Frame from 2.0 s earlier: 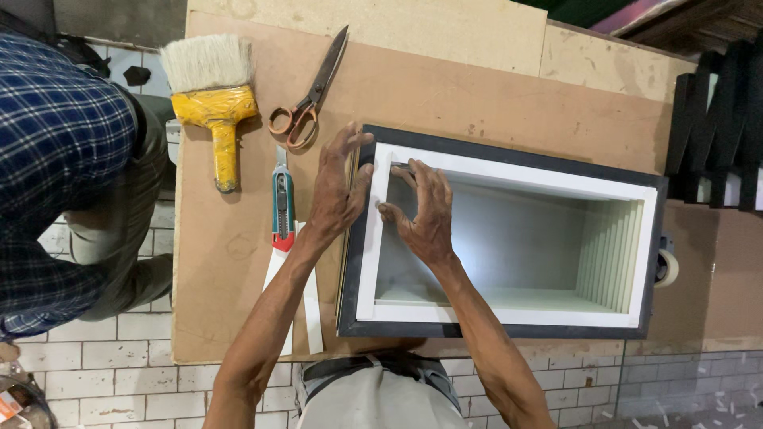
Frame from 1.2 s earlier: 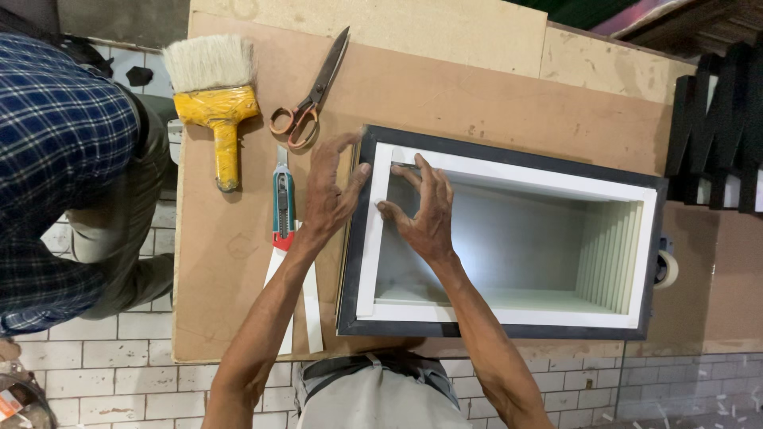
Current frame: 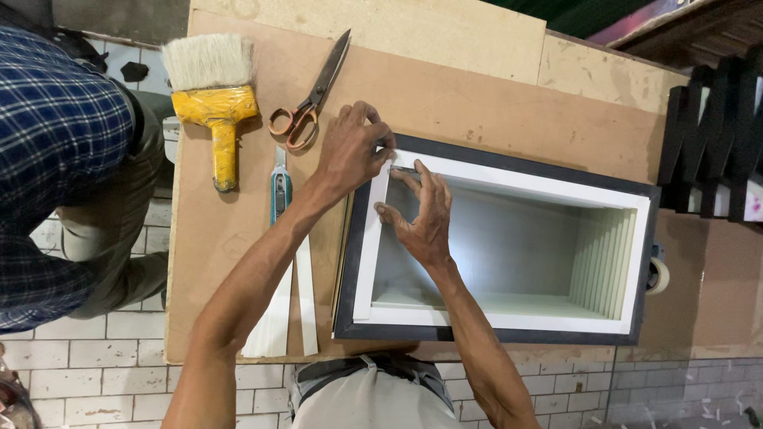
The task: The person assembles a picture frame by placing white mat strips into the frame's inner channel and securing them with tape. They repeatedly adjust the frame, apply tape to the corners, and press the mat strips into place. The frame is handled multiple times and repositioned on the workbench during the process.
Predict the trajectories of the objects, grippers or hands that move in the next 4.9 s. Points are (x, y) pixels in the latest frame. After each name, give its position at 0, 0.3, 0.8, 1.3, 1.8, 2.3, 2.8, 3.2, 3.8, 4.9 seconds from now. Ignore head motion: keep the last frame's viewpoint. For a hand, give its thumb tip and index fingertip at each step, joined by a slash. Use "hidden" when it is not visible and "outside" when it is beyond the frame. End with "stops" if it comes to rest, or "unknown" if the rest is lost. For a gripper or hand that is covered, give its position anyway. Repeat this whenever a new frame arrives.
small piece of clear tape: hidden hidden hidden hidden hidden hidden hidden (608, 289) (605, 301) (469, 349)
left hand: (393, 156)/(390, 145) (388, 155)/(387, 118) (379, 164)/(390, 149) (384, 169)/(398, 140) (381, 180)/(364, 123) (350, 305)/(354, 277) (315, 318)/(306, 308) (451, 373)/(448, 363) (451, 352)/(451, 344) (478, 362)/(473, 353)
right hand: (376, 210)/(418, 163) (375, 209)/(418, 162) (377, 209)/(418, 161) (378, 207)/(420, 159) (376, 202)/(417, 150) (525, 310)/(563, 281) (630, 298)/(626, 289) (618, 287)/(611, 281) (600, 297)/(603, 291) (517, 380)/(475, 351)

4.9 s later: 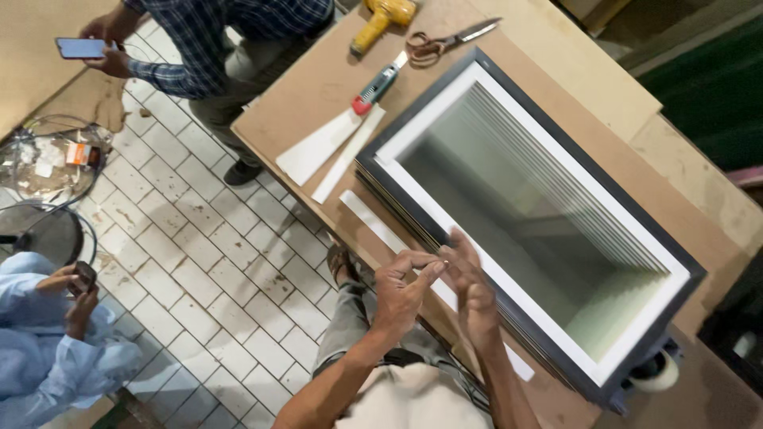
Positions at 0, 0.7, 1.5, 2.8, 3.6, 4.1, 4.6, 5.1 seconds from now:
small piece of clear tape: (439, 257) (396, 163) (392, 169) (383, 178) (382, 171) (392, 170) stops
left hand: (439, 268)/(439, 264) (393, 163)/(369, 127) (388, 167)/(355, 130) (378, 175)/(383, 180) (355, 167)/(355, 168) (389, 170)/(386, 143) stops
right hand: (464, 289)/(443, 252) (415, 183)/(409, 154) (421, 197)/(404, 160) (416, 197)/(399, 166) (415, 195)/(389, 175) (412, 189)/(397, 177) (397, 177)/(403, 163) (399, 178)/(409, 150)

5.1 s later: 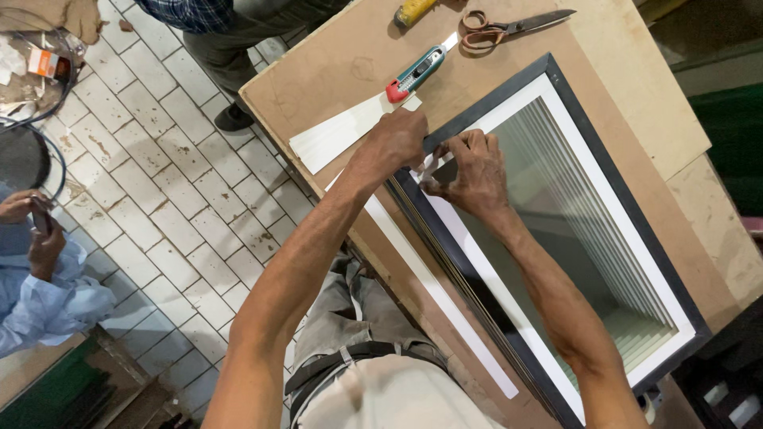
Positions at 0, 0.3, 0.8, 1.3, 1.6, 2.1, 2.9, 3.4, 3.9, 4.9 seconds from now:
black picture frame: hidden hidden hidden hidden hidden hidden hidden hidden (444, 407) (537, 394)
left hand: (414, 164)/(414, 144) (416, 165)/(416, 140) (414, 166)/(412, 144) (423, 173)/(416, 136) (413, 173)/(413, 134) (367, 118)/(371, 85) (417, 386)/(427, 371) (466, 376)/(470, 366) (423, 409)/(432, 402) (392, 252)/(393, 239)
right hand: (426, 183)/(442, 154) (418, 187)/(443, 146) (394, 198)/(437, 144) (465, 278)/(498, 231) (456, 280)/(483, 233) (404, 367)/(423, 351) outside outside outside outside

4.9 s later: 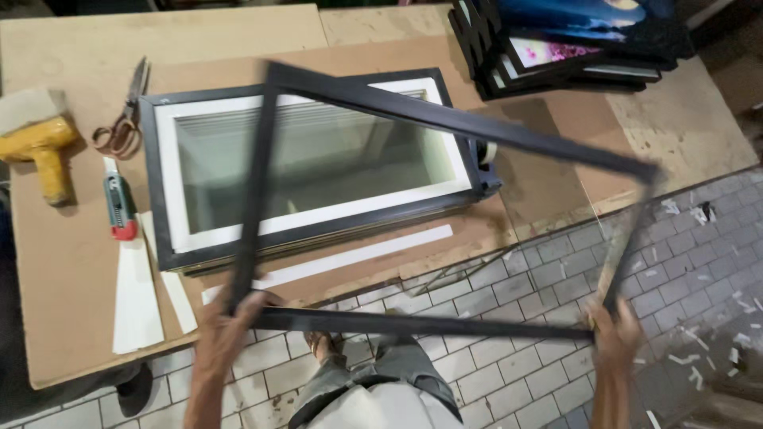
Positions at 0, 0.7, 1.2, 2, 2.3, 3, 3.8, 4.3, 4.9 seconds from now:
black picture frame: (441, 214) (314, 164) (306, 159) (314, 149) (314, 147) (312, 148) (307, 150) (308, 164) (308, 164)
clear glass pane: (572, 214) (572, 214) (572, 214) (572, 214) (572, 214) (572, 214) (572, 214) (572, 214) (549, 233)
left hand: (260, 293)/(260, 287) (172, 237)/(143, 219) (134, 247)/(139, 217) (134, 244)/(142, 214) (133, 242)/(147, 217) (128, 248)/(143, 220) (120, 252)/(142, 221) (163, 365)/(155, 351) (350, 284)/(348, 282)
right hand: (593, 303)/(596, 296) (468, 172)/(469, 158) (491, 177)/(482, 159) (498, 169)/(489, 162) (496, 168)/(482, 157) (490, 180)/(481, 159) (495, 177)/(483, 157) (529, 248)/(521, 239) (556, 289)/(556, 298)

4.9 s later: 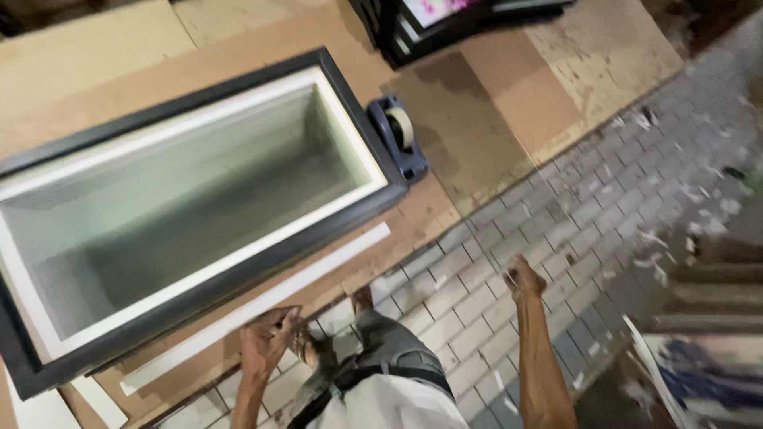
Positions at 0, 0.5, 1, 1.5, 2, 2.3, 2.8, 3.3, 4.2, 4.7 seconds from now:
black picture frame: (191, 214) (191, 214) (191, 214) (191, 214) (191, 214) (191, 214) (191, 214) (191, 214) (225, 196) (226, 192)
clear glass pane: (495, 197) (477, 177) (479, 191) (483, 184) (568, 184) (661, 180) (694, 189) (585, 105) (204, 202) (206, 198)
left hand: (297, 312)/(296, 307) (384, 285)/(382, 280) (365, 284)/(367, 273) (377, 278)/(375, 272) (476, 251)/(475, 223) (664, 229)/(712, 176) (740, 74)/outside outside (87, 300)/(35, 307) (95, 299)/(36, 314)
right hand: (514, 249)/(515, 257) (514, 254)/(517, 255) (535, 267)/(530, 276) (552, 249)/(544, 252) (635, 308)/(625, 297) (702, 380)/(692, 382) (680, 377)/(666, 373) (631, 257)/(626, 264) (385, 127)/(383, 103) (384, 128)/(380, 101)

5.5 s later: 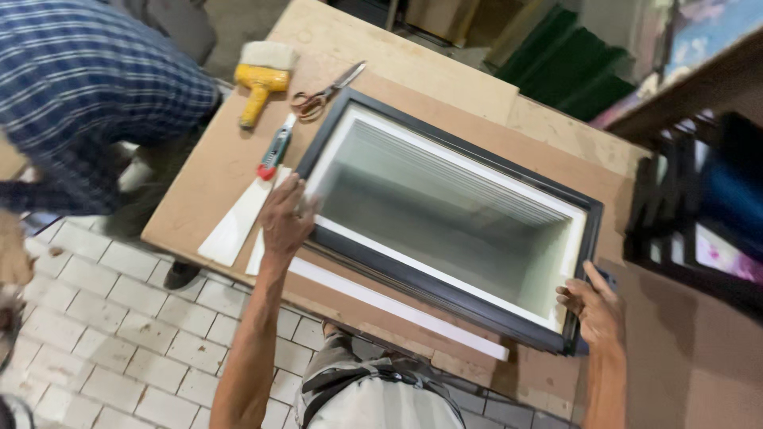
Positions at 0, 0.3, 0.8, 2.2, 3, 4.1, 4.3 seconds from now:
black picture frame: (444, 220) (431, 207) (423, 212) (425, 207) (439, 216) (454, 223) (444, 215)
clear glass pane: (444, 217) (424, 209) (415, 213) (423, 205) (438, 212) (454, 220) (444, 214)
left hand: (312, 198)/(300, 182) (286, 186)/(278, 181) (278, 188)/(272, 189) (287, 185)/(278, 166) (309, 178)/(311, 153) (298, 184)/(292, 162) (340, 423)/(352, 412)
right hand: (572, 283)/(583, 265) (558, 289)/(575, 270) (542, 345)/(564, 315) (549, 220)/(577, 206) (549, 219)/(585, 202) (567, 232)/(597, 219) (476, 337)/(475, 318)

